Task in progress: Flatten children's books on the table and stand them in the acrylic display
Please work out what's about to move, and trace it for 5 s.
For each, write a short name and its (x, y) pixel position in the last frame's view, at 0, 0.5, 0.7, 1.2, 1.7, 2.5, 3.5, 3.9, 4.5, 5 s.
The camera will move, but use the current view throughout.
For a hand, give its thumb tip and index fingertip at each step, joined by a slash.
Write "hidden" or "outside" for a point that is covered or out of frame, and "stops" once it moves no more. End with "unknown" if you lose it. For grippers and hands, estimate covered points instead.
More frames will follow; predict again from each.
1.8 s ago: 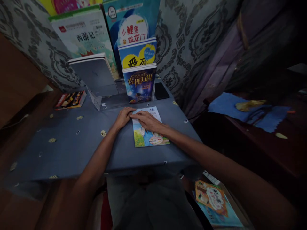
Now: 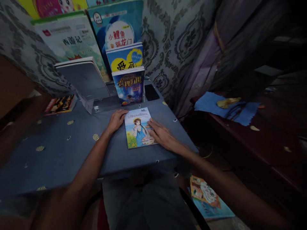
light blue book with a girl in a straw hat on the cover: (141, 128) (141, 127) (140, 127) (140, 127) (133, 129) (139, 127) (140, 128) (139, 128) (133, 129) (133, 128)
left hand: (125, 114)/(129, 113) (125, 114)/(129, 113) (123, 113)/(127, 111) (123, 117)/(124, 114) (124, 114)/(126, 113) (125, 115)/(128, 111) (126, 118)/(128, 114) (127, 119)/(127, 114) (129, 116)/(131, 112) (149, 123)/(144, 122)
right hand: (147, 130)/(145, 123) (141, 112)/(140, 109) (142, 109)/(139, 106) (148, 105)/(144, 103) (148, 105)/(148, 105) (147, 110)/(143, 106) (141, 119)/(139, 112) (146, 116)/(142, 110) (152, 108)/(147, 105) (154, 104)/(149, 103)

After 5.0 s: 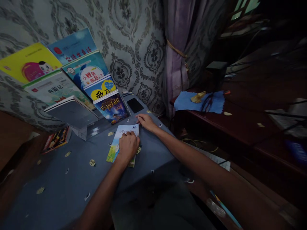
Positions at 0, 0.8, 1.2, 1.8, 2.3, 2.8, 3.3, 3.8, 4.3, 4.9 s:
left hand: (137, 136)/(132, 136) (139, 138)/(133, 137) (129, 153)/(130, 140) (132, 155)/(130, 143) (131, 153)/(130, 144) (132, 154)/(130, 144) (121, 152)/(121, 141) (120, 148)/(117, 138) (114, 143)/(111, 135) (109, 136)/(110, 137)
right hand: (138, 117)/(134, 116) (135, 121)/(133, 122) (134, 126)/(135, 128) (125, 126)/(121, 125) (129, 134)/(125, 131) (132, 149)/(127, 137) (132, 150)/(127, 137) (119, 131)/(120, 124) (123, 139)/(123, 130) (122, 135)/(125, 126)

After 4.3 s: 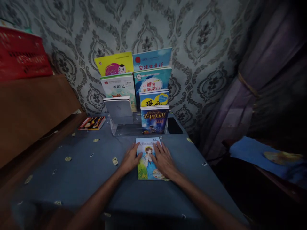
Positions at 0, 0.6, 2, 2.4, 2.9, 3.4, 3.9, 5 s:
light blue book with a girl in a straw hat on the cover: (150, 158) (150, 157) (132, 152) (117, 141) (114, 122) (117, 112) (117, 103) (120, 111)
left hand: (141, 153)/(140, 143) (140, 143)/(139, 145) (112, 149)/(119, 146) (100, 143)/(104, 130) (97, 124)/(104, 116) (102, 112)/(107, 110) (103, 100)/(106, 101) (109, 106)/(106, 101)
right hand: (150, 154)/(152, 145) (153, 150)/(157, 141) (142, 161)/(140, 158) (130, 146)/(126, 136) (128, 126)/(122, 120) (128, 115)/(126, 114) (128, 104)/(127, 104) (130, 112)/(131, 113)

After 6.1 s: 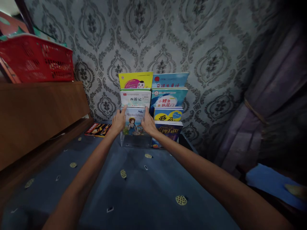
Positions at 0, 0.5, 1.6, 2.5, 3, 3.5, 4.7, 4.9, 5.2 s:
left hand: (124, 116)/(125, 106) (123, 117)/(123, 112) (123, 116)/(124, 105) (122, 116)/(122, 113) (123, 116)/(122, 112) (122, 116)/(121, 108) (116, 152)/(118, 149) (113, 134)/(115, 132) (116, 106)/(118, 103)
right hand: (143, 119)/(145, 106) (143, 121)/(143, 112) (144, 118)/(144, 105) (142, 129)/(139, 125) (139, 124)/(138, 122) (147, 133)/(140, 125) (149, 168)/(143, 166) (152, 146)/(148, 143) (152, 115)/(150, 108)

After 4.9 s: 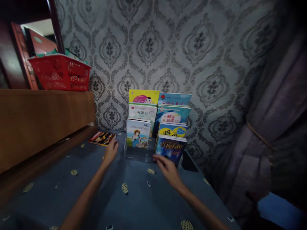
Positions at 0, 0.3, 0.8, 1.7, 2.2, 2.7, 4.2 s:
left hand: (117, 144)/(119, 142) (124, 117)/(125, 114) (129, 113)/(130, 109) stops
right hand: (157, 160)/(152, 156) (157, 129)/(155, 122) (152, 125)/(151, 117) (152, 121)/(152, 116) (152, 122)/(151, 116) (153, 122)/(150, 119) (154, 155)/(148, 150)

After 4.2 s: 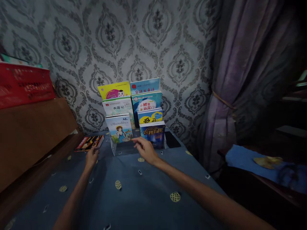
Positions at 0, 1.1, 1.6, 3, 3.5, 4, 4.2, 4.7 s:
red and black book with a gold cover picture: (89, 142) (89, 143) (89, 143) (91, 147) (91, 164) (93, 171) (93, 171) (101, 176)
right hand: (137, 146)/(130, 143) (133, 170)/(130, 171) stops

